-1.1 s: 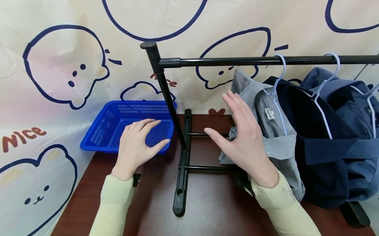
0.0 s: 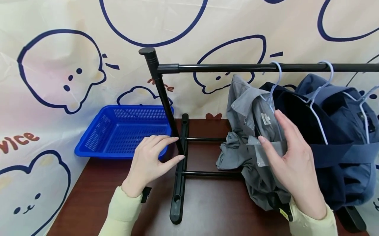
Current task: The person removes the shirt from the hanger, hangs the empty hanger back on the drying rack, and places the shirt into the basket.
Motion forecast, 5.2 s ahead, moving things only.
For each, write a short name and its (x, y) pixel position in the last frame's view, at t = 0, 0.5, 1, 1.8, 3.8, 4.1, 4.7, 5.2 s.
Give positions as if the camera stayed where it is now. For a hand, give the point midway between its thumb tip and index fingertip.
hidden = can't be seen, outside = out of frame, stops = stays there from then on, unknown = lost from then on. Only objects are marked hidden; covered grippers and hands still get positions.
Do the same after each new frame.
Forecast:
gray collared shirt: (251, 143) (253, 142) (253, 141) (252, 141) (212, 164) (213, 161) (211, 169) (206, 178)
light blue wire hanger: (272, 107) (272, 108) (278, 105) (296, 115) (239, 127) (240, 123) (227, 131) (208, 143)
left hand: (176, 148) (184, 149) (190, 146) (191, 130) unknown
right hand: (264, 126) (270, 133) (279, 129) (303, 134) (249, 142) (251, 138) (240, 143) (231, 152)

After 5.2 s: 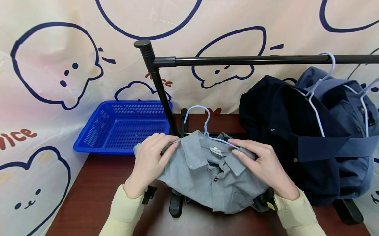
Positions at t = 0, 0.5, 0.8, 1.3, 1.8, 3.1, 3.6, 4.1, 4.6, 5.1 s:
gray collared shirt: (204, 174) (205, 173) (204, 172) (202, 173) (200, 172) (196, 165) (194, 163) (193, 168) (193, 172) (194, 175)
light blue wire hanger: (207, 138) (200, 134) (198, 134) (190, 139) (187, 139) (170, 131) (172, 129) (182, 134) (187, 139) (186, 140)
left hand: (175, 143) (170, 141) (174, 141) (180, 141) (176, 143) (156, 134) (162, 132) (174, 137) (178, 140) (175, 141)
right hand: (229, 147) (238, 145) (237, 145) (226, 147) (224, 148) (246, 141) (228, 145) (211, 153) (208, 151) (243, 130)

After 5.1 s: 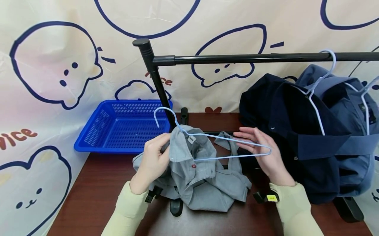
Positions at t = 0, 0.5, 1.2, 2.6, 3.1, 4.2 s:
light blue wire hanger: (186, 139) (189, 141) (202, 149) (231, 155) (238, 155) (275, 141)
left hand: (175, 140) (177, 143) (189, 150) (182, 152) (186, 152) (182, 160)
right hand: (243, 129) (242, 135) (213, 146) (231, 143) (235, 142) (275, 129)

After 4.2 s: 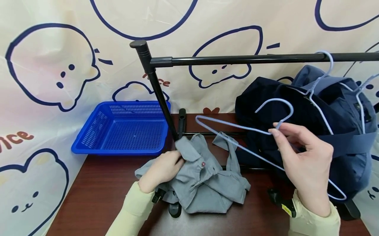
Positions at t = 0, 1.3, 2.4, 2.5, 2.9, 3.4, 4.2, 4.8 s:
light blue wire hanger: (271, 141) (262, 132) (252, 113) (254, 111) (260, 99) (257, 94) (261, 103) (260, 106)
left hand: (180, 160) (192, 87) (202, 58) stops
right hand: (271, 129) (265, 122) (256, 106) (258, 103) (271, 86) (264, 79) (264, 84) (282, 85)

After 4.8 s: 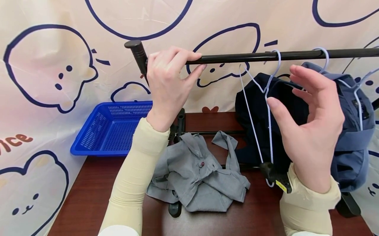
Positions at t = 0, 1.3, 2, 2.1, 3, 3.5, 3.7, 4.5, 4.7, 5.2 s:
gray collared shirt: (197, 174) (197, 174) (197, 174) (197, 174) (193, 175) (192, 175) (192, 176) (187, 168) (176, 165) (132, 136)
left hand: (199, 57) (199, 58) (201, 109) (200, 118) (180, 178) (184, 181) (185, 179) (171, 164) (159, 159) (114, 134)
right hand: (277, 83) (186, 163) (204, 154) (207, 153) (198, 165) (192, 172) (192, 172) (185, 163) (174, 165) (139, 145)

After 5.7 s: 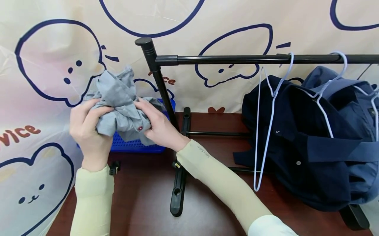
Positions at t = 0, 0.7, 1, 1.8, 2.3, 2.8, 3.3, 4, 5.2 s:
gray collared shirt: (121, 108) (135, 120) (135, 122) (133, 122) (137, 123) stops
left hand: (104, 107) (117, 118) (116, 120) (131, 133) (134, 134) (128, 113) (134, 98) (175, 80) (220, 56)
right hand: (132, 116) (147, 122) (144, 127) (144, 133) (149, 135) (160, 136) (174, 134) (182, 135) (204, 129)

